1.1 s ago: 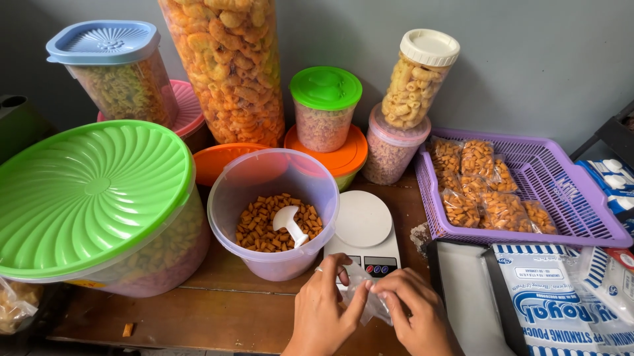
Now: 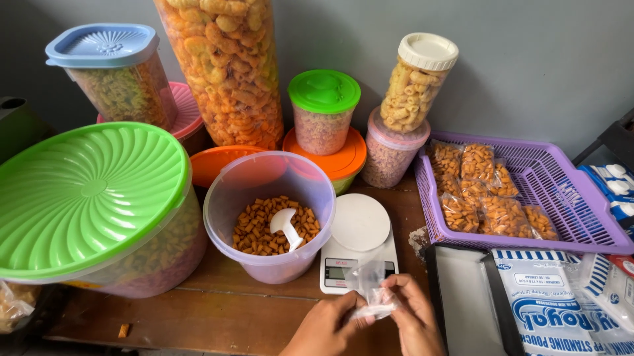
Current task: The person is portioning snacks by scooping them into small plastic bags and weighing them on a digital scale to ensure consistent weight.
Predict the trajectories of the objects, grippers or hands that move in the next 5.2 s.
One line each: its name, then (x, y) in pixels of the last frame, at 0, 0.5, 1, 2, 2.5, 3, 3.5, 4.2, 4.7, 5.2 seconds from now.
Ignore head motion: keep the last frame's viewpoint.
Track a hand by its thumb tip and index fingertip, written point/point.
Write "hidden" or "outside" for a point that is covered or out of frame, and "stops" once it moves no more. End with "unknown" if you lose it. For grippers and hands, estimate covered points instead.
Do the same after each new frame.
small clear plastic bag: (371, 291) (360, 296) (349, 296) (379, 288) (378, 301) (364, 311) (365, 290) (338, 306) (289, 311) (215, 295)
left hand: (373, 319)/(359, 319) (355, 318)/(352, 331) (339, 297)/(337, 292) (368, 324)/(375, 309) (354, 301)/(352, 302) (327, 308)/(344, 323) (309, 297)/(305, 303) (350, 315)/(345, 272) (312, 337)/(285, 276) (238, 303)/(204, 264)
right hand: (385, 297)/(385, 287) (388, 285)/(376, 290) (373, 294)/(368, 286) (389, 303)/(382, 271) (409, 314)/(397, 300) (394, 297)/(379, 286) (388, 306)/(386, 274) (347, 318)/(342, 307) (301, 273)/(265, 261) (310, 219)/(279, 230)

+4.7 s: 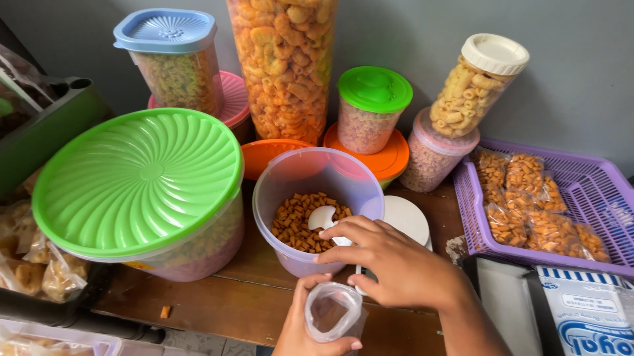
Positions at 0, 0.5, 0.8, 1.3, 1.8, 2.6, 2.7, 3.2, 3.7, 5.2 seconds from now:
small clear plastic bag: (335, 313) (262, 290) (254, 280) (251, 264) (265, 253) (259, 184) (286, 164) (296, 170) (291, 171) (310, 205)
white plastic scoop: (325, 221) (325, 221) (326, 225) (325, 208) (320, 216) (323, 202) (324, 209) (327, 226) (332, 236) (359, 184)
left hand: (359, 342)/(330, 277) (285, 300)/(251, 259) (277, 291)/(243, 249) (276, 275)/(239, 236) (288, 263)/(255, 226) (299, 199)/(237, 151) (317, 170)/(264, 127) (320, 177)/(282, 146) (308, 167)/(275, 146) (329, 209)/(323, 184)
right hand: (354, 277)/(319, 263) (362, 223)/(329, 231) (345, 246)/(330, 251) (365, 198)/(352, 200) (356, 201)/(333, 210) (343, 198)/(330, 200) (344, 201)/(339, 208) (345, 213)/(339, 216) (342, 224)/(337, 218) (392, 192)/(387, 186)

